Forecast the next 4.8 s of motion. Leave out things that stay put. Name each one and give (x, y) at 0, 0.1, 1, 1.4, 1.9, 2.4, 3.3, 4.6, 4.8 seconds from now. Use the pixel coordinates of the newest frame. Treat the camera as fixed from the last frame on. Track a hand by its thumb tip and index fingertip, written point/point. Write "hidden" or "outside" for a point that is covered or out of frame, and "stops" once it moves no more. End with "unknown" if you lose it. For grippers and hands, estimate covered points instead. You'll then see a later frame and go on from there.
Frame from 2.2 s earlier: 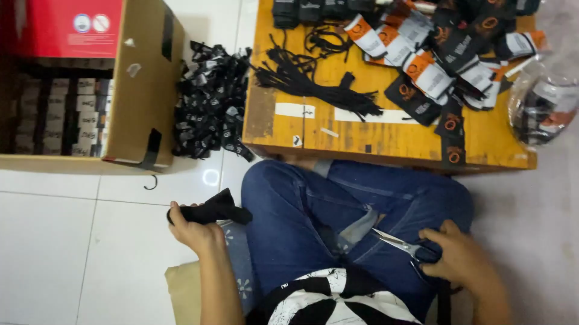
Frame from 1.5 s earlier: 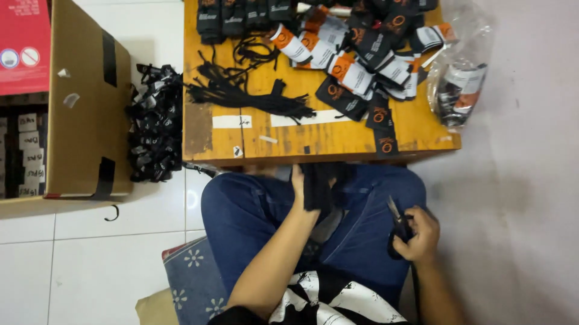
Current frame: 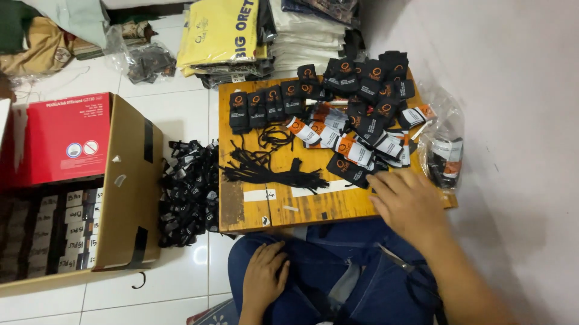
stack of black, orange and white labels: (349, 171) (347, 170) (339, 221) (336, 261) (308, 262) (306, 275) (299, 232) (330, 226) (336, 216)
black tie string: hidden hidden hidden hidden hidden (307, 184) (340, 231) (334, 228) (340, 218)
left hand: (288, 262)/(288, 256) (288, 263)/(288, 256) (331, 259)/(341, 244) (327, 250)/(345, 249) (298, 257)/(320, 252) (296, 269)/(320, 267) (289, 229)/(314, 204) (333, 230)/(340, 199) (322, 220)/(328, 201)
right hand: (371, 196)/(370, 180) (369, 191)/(362, 178) (351, 243)/(354, 242) (337, 284)/(334, 267) (363, 222)/(364, 225) (304, 173)/(305, 171) (371, 226)/(373, 231) (340, 236)/(338, 232) (345, 224)/(347, 222)

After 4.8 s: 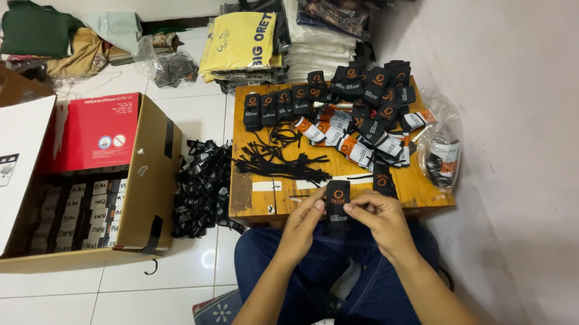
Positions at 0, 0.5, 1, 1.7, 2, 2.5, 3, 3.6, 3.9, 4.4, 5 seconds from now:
stack of black, orange and white labels: (337, 206) (330, 203) (335, 200) (340, 204) (339, 207) (349, 216) (332, 209) (361, 252) (351, 236) (362, 235) (355, 221)
black tie string: (338, 203) (345, 200) (343, 211) (351, 212) (352, 208) (339, 209) (347, 222) (357, 236) (351, 230) (363, 241) (357, 221)
left hand: (322, 202)/(328, 188) (331, 201)/(330, 189) (333, 201)/(333, 187) (334, 203)/(332, 189) (333, 208)/(328, 195) (346, 218)/(329, 190) (327, 211)/(320, 195) (358, 254)/(360, 241) (351, 234)/(348, 219) (349, 245)/(343, 234) (354, 226)/(357, 234)
right hand: (343, 209)/(345, 208) (365, 201)/(357, 185) (361, 229)/(352, 214) (368, 227)/(361, 207) (363, 216)/(363, 209) (345, 215)/(344, 206) (359, 237)/(355, 227) (360, 224)/(357, 217) (353, 240)/(356, 232) (378, 237)/(379, 242) (363, 222)/(360, 207)

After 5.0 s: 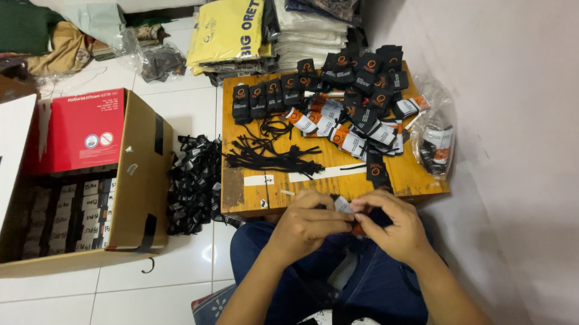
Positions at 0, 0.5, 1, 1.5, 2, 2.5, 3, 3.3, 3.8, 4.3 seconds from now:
stack of black, orange and white labels: (348, 215) (339, 187) (339, 189) stops
black tie string: (351, 215) (340, 186) (339, 186) (340, 191) (341, 192) (340, 190) hidden hidden hidden (339, 198)
left hand: (347, 220)/(351, 228) (338, 196)/(338, 192) (340, 197)/(340, 194) (341, 201)/(340, 186) (342, 199)/(338, 195) (339, 196)/(337, 190) (337, 196)/(336, 192) (335, 192)/(339, 191) (337, 194)/(334, 194) (325, 198)/(325, 197)
right hand: (357, 215)/(354, 200) (345, 187)/(344, 169) (343, 185)/(346, 167) (346, 189)/(340, 182) (348, 190)/(346, 190) (346, 190)/(343, 190) (344, 189)/(346, 194) (343, 190)/(345, 191) (345, 192)/(342, 194) (347, 194)/(351, 194)

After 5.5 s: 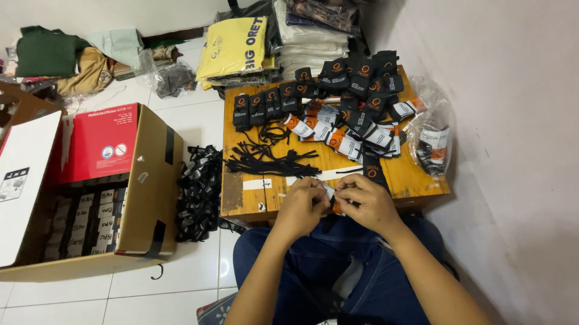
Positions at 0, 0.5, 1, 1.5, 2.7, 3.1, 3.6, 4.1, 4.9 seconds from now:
black tie string: hidden (332, 200) (330, 202) (331, 202) (329, 184) (334, 188) hidden hidden hidden
left hand: (325, 205)/(325, 204) (319, 198)/(320, 202) (321, 196)/(326, 193) (322, 199)/(321, 202) (336, 187)/(336, 190) (338, 196)/(339, 197) (342, 200)/(339, 193) (335, 197)/(337, 195) (334, 195)/(333, 196)

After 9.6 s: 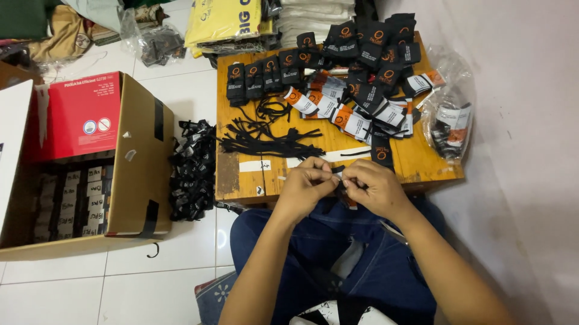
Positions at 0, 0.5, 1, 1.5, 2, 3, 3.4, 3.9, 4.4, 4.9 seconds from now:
stack of black, orange and white labels: (343, 187) (343, 186) (343, 188) (341, 186) (345, 186) (343, 187) (341, 185) (337, 178) stops
left hand: (340, 185)/(340, 179) (338, 184)/(340, 183) (337, 182)/(339, 181) (335, 178)/(336, 177) (336, 182)/(337, 182) (336, 181)/(338, 181) (335, 181)/(336, 181) (328, 176)/(328, 174) (331, 177)/(330, 175) (332, 178)/(330, 175)

